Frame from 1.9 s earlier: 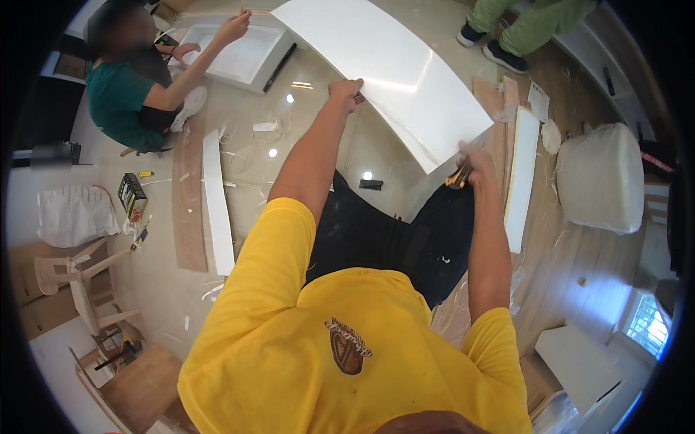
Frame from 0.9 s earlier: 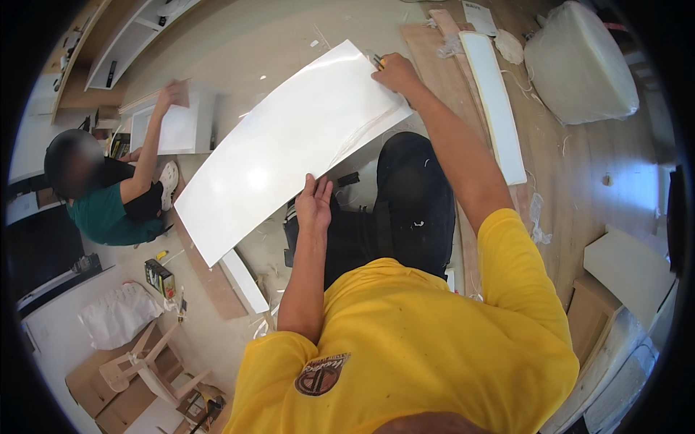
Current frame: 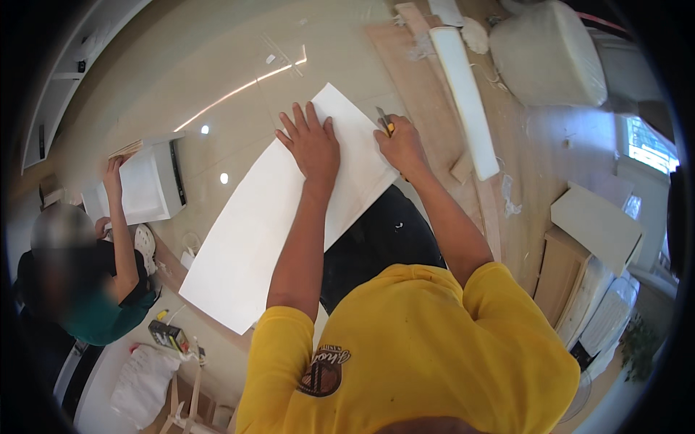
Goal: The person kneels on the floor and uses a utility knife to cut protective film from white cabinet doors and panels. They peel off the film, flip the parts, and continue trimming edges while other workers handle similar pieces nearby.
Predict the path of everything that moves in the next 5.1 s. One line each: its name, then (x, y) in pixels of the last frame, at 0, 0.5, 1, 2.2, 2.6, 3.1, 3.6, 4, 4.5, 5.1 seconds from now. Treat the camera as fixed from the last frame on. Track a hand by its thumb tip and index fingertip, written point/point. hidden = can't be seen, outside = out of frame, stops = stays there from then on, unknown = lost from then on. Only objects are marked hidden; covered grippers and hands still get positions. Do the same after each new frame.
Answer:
white drawer with glossy front panel: (285, 204) (289, 191) (291, 184) hidden (287, 186) (288, 182) (288, 182) (289, 184) (291, 187) (294, 181)
yellow and black utility knife: (389, 128) (356, 143) (364, 129) (349, 130) (350, 129) (354, 131) (355, 134) (358, 138) (372, 142) (394, 165)
left hand: (328, 119)/(306, 102) (316, 138)/(291, 122) (318, 142)/(292, 125) unknown
right hand: (375, 132)/(381, 118) (349, 143)/(354, 126) (364, 135)/(368, 122) (362, 146)/(364, 140) (362, 147)/(364, 140) (365, 149)/(367, 142) (362, 143)/(370, 145) (365, 147)/(371, 148) (373, 144)/(378, 144) (391, 167)/(391, 155)

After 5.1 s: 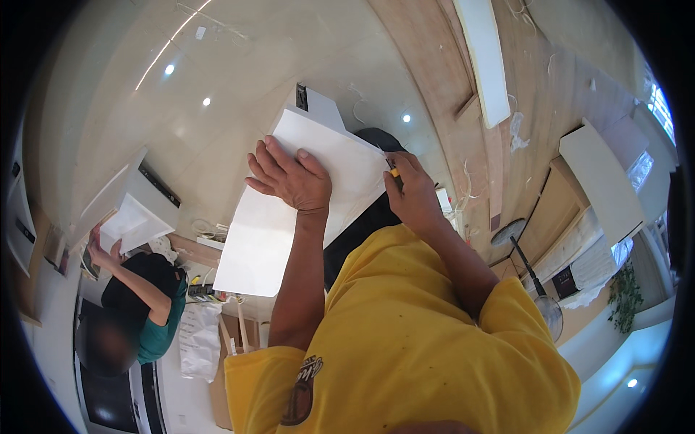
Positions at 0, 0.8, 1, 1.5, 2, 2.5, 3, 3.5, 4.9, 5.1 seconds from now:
yellow and black utility knife: (394, 171) (366, 155) (363, 152) (365, 154) (367, 151) (368, 149) (379, 160) (383, 158) (403, 171) (399, 165)
right hand: (390, 173)/(391, 156) (369, 167)/(380, 167) (371, 168)/(378, 165) (378, 169)/(379, 164) (381, 172)/(381, 164) (384, 172)/(383, 162) (396, 180)/(394, 171) (398, 176)/(398, 172) (415, 187)/(415, 183) (415, 185)/(414, 182)

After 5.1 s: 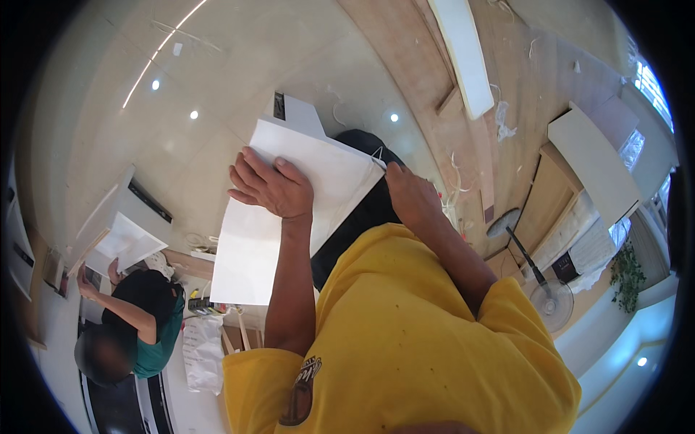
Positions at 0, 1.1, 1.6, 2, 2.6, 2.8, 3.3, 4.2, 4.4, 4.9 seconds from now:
white drawer with glossy front panel: (274, 218) (269, 219) (270, 220) (271, 220) (276, 212) (268, 205) (262, 220) (260, 224) (260, 224) (268, 218)
yellow and black utility knife: (382, 166) (318, 139) (277, 144) (355, 179) (393, 136) (385, 146) (405, 161) (388, 207) (383, 161) (342, 136)
thin white strip of trimmed film: (378, 153) hidden hidden hidden (386, 127) (368, 112) (379, 135) hidden hidden hidden
left hand: (281, 161)/(246, 153) (283, 159)/(247, 151) (292, 154)/(250, 150) (283, 160)/(247, 152) (281, 155)/(245, 146) (277, 145)/(244, 138) (349, 214)/(329, 209) (403, 219)/(384, 203) (369, 222)/(352, 217) (291, 195)/(262, 202)
right hand: (400, 186)/(399, 182) (313, 147)/(310, 121) (277, 152)/(273, 119) (346, 179)/(348, 152) (373, 141)/(371, 128) (353, 149)/(353, 136) (378, 153)/(382, 140) (388, 212)/(377, 196) (368, 164)/(361, 150) (331, 149)/(330, 133)

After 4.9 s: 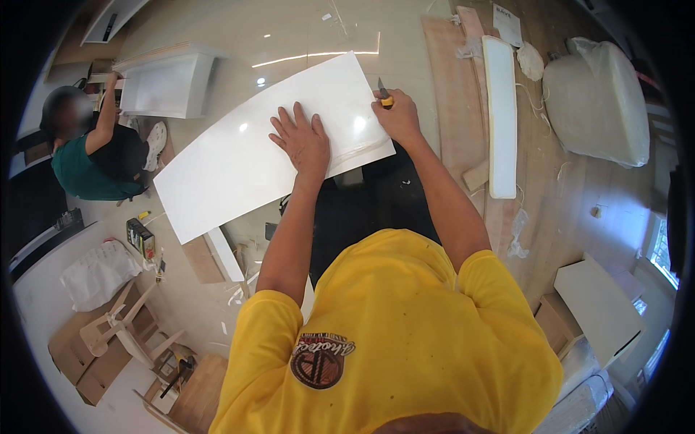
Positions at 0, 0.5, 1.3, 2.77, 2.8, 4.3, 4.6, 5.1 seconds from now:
yellow and black utility knife: (386, 100) (383, 73) (398, 81) hidden hidden hidden (397, 76) (409, 101)
right hand: (373, 100)/(378, 96) (374, 73)/(371, 67) (357, 73)/(356, 70) (382, 129)/(376, 125) (391, 150)/(384, 146) (387, 145)/(383, 140) (347, 53)/(349, 53) (365, 98)/(362, 93)

